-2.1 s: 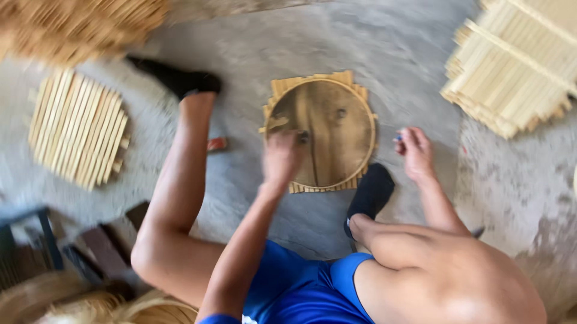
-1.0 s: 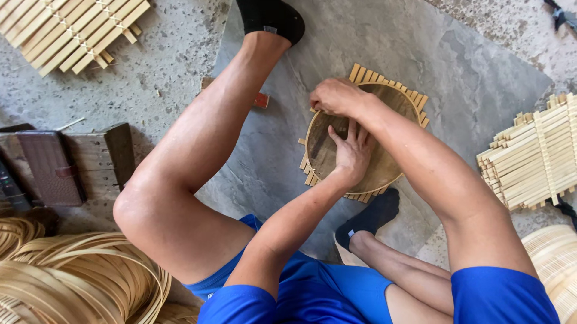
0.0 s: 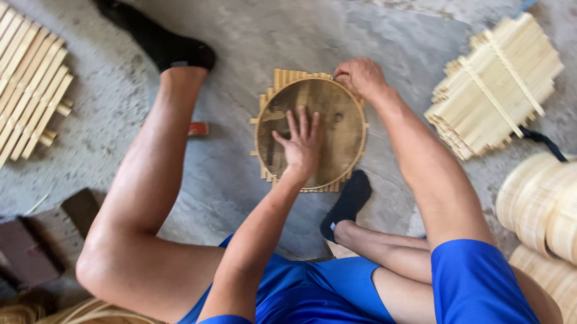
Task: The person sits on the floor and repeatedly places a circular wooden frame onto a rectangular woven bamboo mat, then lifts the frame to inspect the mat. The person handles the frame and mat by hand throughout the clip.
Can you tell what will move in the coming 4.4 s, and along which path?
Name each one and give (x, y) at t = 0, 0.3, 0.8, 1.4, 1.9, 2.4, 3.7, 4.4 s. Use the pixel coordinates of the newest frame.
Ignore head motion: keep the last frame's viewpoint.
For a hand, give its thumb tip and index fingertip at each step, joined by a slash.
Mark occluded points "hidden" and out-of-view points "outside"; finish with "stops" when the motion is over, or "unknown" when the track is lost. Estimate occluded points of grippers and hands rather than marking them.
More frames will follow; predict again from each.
round wooden frame: (311, 133) (311, 133) (311, 133) (311, 133) (311, 133) (311, 133) (311, 133) (330, 130)
small blue pen: hidden (366, 114) (367, 151) hidden hidden (264, 170) (381, 145) (392, 157)
left hand: (313, 145)/(316, 114) (317, 153)/(319, 116) (316, 163)/(318, 119) (315, 141)/(318, 112) (318, 138)/(320, 110) (318, 138)/(320, 109) (313, 158)/(316, 110) (291, 133)/(281, 122)
right hand: (337, 79)/(336, 76) (368, 115)/(370, 111) (370, 153)/(372, 150) (294, 187)/(291, 181) (257, 170)/(256, 164) (262, 179)/(261, 173) (389, 152)/(384, 155) (398, 148)/(394, 151)

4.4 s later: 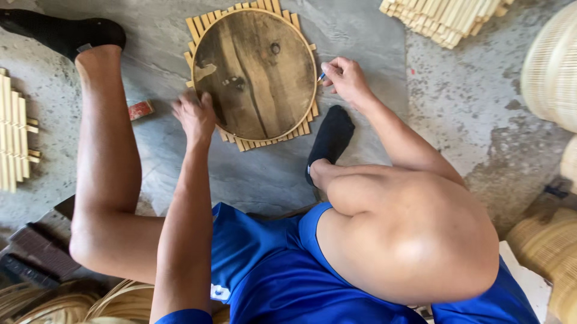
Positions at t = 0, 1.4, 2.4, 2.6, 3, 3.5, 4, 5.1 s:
round wooden frame: (254, 75) outside stops
woven bamboo slat mat: (252, 75) (159, 70) outside outside stops
woven bamboo slat mat: (446, 9) (446, 9) (446, 9) (446, 9) (446, 9) (446, 9) outside (202, 140)
small blue pen: (322, 76) (299, 68) hidden hidden (280, 128) (285, 114) hidden hidden
left hand: (208, 93)/(191, 86) (94, 138)/(106, 139) outside outside/(2, 144) (119, 12)/(134, 24) (346, 6)/outside outside (201, 188)/(202, 193)
right hand: (322, 64)/(323, 70) (305, 61)/(299, 64) unknown

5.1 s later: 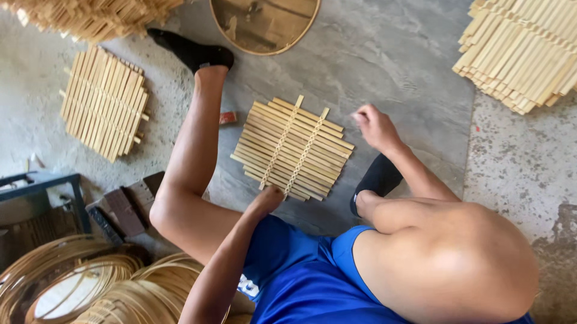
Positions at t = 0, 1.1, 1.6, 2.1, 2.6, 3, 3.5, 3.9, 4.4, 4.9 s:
round wooden frame: (265, 9) (265, 9) outside (317, 82) (336, 95) (338, 91) (336, 95) (339, 94) (341, 93) (337, 88)
woven bamboo slat mat: (293, 149) (339, 90) stops
left hand: (280, 189)/(280, 193) (269, 40)/(267, 47) (267, 18)/(267, 20) (269, 111)/(270, 107) (280, 127)/(280, 123) (275, 120)/(273, 119) (269, 117)/(269, 119) stops
right hand: (356, 114)/(359, 114) (368, 111)/(372, 107) (367, 110)/(371, 110) (396, 107)/(389, 106) (390, 114)/(388, 117) (393, 112)/(391, 115) (394, 100)/(391, 106) (397, 99)/(393, 104) (398, 96)/(393, 102) (397, 95)/(393, 98)

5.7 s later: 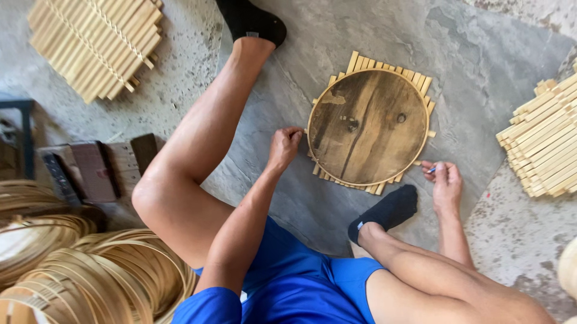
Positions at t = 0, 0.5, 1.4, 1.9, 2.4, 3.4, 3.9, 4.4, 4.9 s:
small blue pen: (431, 170) (432, 169) (434, 167) (435, 168) (440, 166) (442, 169) (443, 167) (440, 169) (439, 164)
left hand: (300, 132)/(300, 129) (307, 130)/(306, 127) (312, 123)/(311, 120) (309, 120)/(308, 118) (304, 115)/(304, 114) (315, 123)/(312, 123) stops
right hand: (440, 164)/(434, 165) (441, 162)/(436, 164) (443, 162)/(436, 164) (445, 161)/(438, 163) (450, 159)/(444, 161) (452, 163)/(444, 164) (452, 161)/(445, 162) (450, 162)/(443, 163) (449, 158)/(443, 158)

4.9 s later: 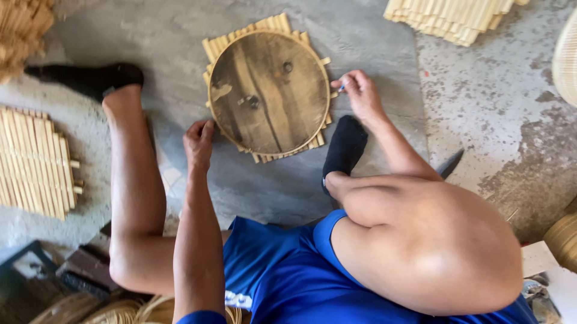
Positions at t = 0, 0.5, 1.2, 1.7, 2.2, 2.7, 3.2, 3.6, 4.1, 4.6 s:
small blue pen: (341, 88) (338, 80) (335, 82) (334, 81) (351, 71) (262, 66) hidden hidden hidden hidden
left hand: (211, 123)/(213, 124) (205, 120)/(206, 121) (210, 120)/(210, 118) (210, 118)/(210, 116) (201, 110)/(197, 105) (252, 104)/(237, 80) (255, 104)/(243, 79) (255, 105)/(242, 78) (257, 107)/(243, 80) (269, 119)/(242, 81)
right hand: (345, 77)/(342, 80) (340, 70)/(338, 73) (337, 72)/(336, 76) (337, 70)/(335, 75) (353, 57)/(351, 61) (263, 62)/(264, 58) (184, 101)/(186, 97) (188, 83)/(189, 84) (203, 52)/(202, 50) (265, 26)/(266, 22)

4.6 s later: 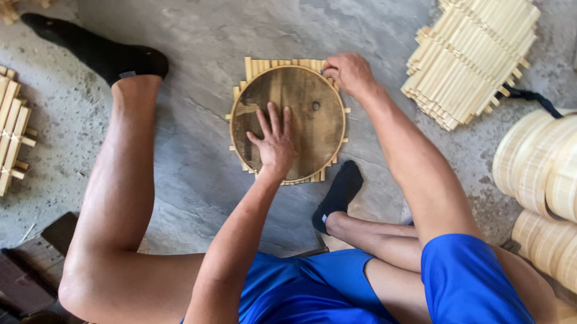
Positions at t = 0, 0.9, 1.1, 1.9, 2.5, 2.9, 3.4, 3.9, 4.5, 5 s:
round wooden frame: (288, 124) (288, 124) (288, 124) (288, 124) (288, 124) (288, 124) (288, 124) (288, 124) (288, 124) (307, 111)
small blue pen: hidden hidden (340, 151) (288, 161) (245, 169) (253, 168) (292, 167) (329, 166) (349, 140) (365, 118)
left hand: (296, 148)/(286, 108) (295, 156)/(285, 109) (292, 147)/(285, 110) (297, 127)/(293, 98) unknown
right hand: (324, 72)/(324, 69) (346, 139)/(347, 136) (346, 150)/(346, 146) (234, 160)/(233, 153) (244, 177)/(243, 171) (256, 176)/(254, 170) (288, 190)/(286, 185) (338, 172)/(330, 170) (400, 112)/(397, 107) (373, 113)/(363, 117)

